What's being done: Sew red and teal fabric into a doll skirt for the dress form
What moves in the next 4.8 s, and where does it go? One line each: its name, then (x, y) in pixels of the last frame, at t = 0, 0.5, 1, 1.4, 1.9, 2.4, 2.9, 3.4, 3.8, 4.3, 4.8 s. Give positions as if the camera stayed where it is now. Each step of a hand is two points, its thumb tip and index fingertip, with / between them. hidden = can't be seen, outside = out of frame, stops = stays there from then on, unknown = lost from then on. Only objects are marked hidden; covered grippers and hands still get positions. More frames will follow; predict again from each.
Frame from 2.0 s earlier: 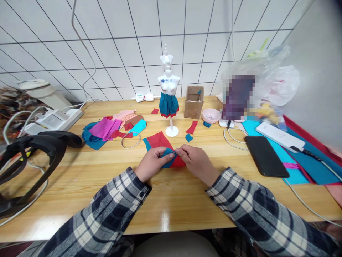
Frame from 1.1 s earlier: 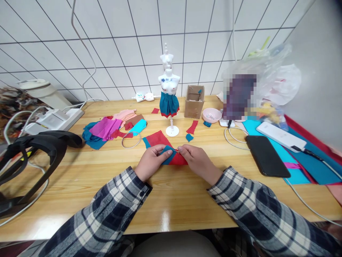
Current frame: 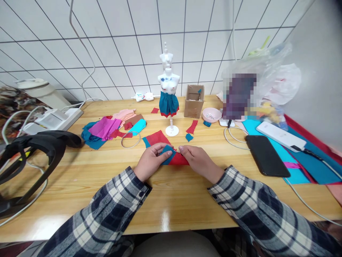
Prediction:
left hand: (175, 153)/(173, 149) (177, 155)/(173, 155) (176, 154)/(171, 149) (175, 153)/(169, 150) (174, 152)/(169, 149) (172, 151)/(167, 148) (172, 150)/(167, 148) (175, 155)/(169, 143) stops

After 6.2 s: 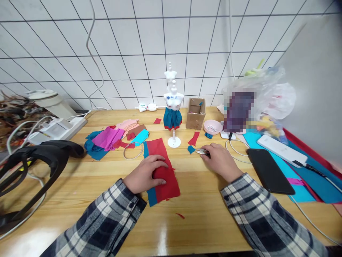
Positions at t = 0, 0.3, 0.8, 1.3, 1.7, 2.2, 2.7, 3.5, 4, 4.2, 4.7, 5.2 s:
left hand: (165, 182)/(168, 169) (168, 185)/(171, 167) (168, 194)/(171, 173) (167, 195)/(172, 166) (166, 194)/(169, 162) (167, 194)/(169, 162) (166, 194)/(169, 162) (167, 195)/(168, 160) (166, 196)/(168, 160) (166, 195)/(168, 160) (168, 194)/(168, 161) (157, 167)/(157, 156)
right hand: (202, 154)/(202, 150) (174, 172)/(175, 168) (191, 155)/(190, 155) (185, 213)/(181, 212) (174, 183)/(172, 185) (174, 181)/(173, 185) (179, 199)/(178, 202) (174, 174)/(172, 176) (181, 183)/(178, 181) (181, 181)/(179, 181) (203, 132)/(200, 133) (200, 108)/(199, 106)

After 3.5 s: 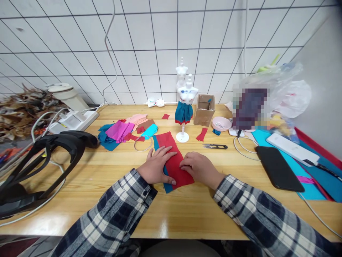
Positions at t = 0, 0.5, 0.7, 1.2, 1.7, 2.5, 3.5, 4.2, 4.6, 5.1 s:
red and teal fabric piece: (173, 162) (173, 162) (173, 162) (173, 162) (173, 166) (152, 142) (170, 154) (180, 161) (178, 164) (179, 169)
left hand: (175, 185)/(176, 153) (174, 185)/(176, 153) (174, 185)/(176, 153) (176, 184)/(176, 154) (166, 159)/(166, 149) (145, 137)/(153, 132) (167, 150)/(172, 152) (162, 169)/(163, 177) (175, 175)/(176, 153) (175, 169)/(171, 155)
right hand: (182, 166)/(180, 168) (189, 174)/(186, 173) (189, 173)/(187, 172) (213, 126)/(209, 127) (210, 102)/(209, 101) (197, 158)/(196, 162) (213, 118)/(207, 116) (190, 160)/(181, 154) (186, 179)/(189, 181) (190, 185)/(175, 167)

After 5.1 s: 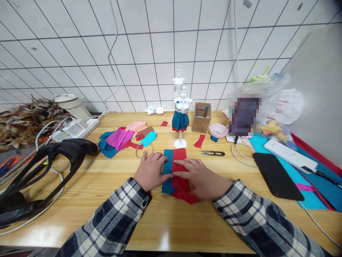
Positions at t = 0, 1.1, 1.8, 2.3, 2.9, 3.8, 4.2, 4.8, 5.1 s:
red and teal fabric piece: (177, 176) (176, 184) (178, 183) (179, 182) (179, 182) (179, 181) (168, 155) (171, 150) (172, 151)
left hand: (173, 176)/(170, 163) (176, 160)/(173, 158) (170, 159)/(172, 160) (166, 158)/(169, 160) (169, 162)/(171, 164) (174, 159)/(173, 154) (152, 144)/(140, 127) (177, 170)/(174, 169) (175, 169)/(174, 171)
right hand: (188, 194)/(173, 175) (181, 158)/(182, 158) (179, 158)/(176, 158) (180, 157)/(178, 159) (182, 153)/(182, 154) (178, 156)/(178, 156) (181, 164)/(179, 164) (182, 166)/(181, 166) (181, 171)/(179, 164)

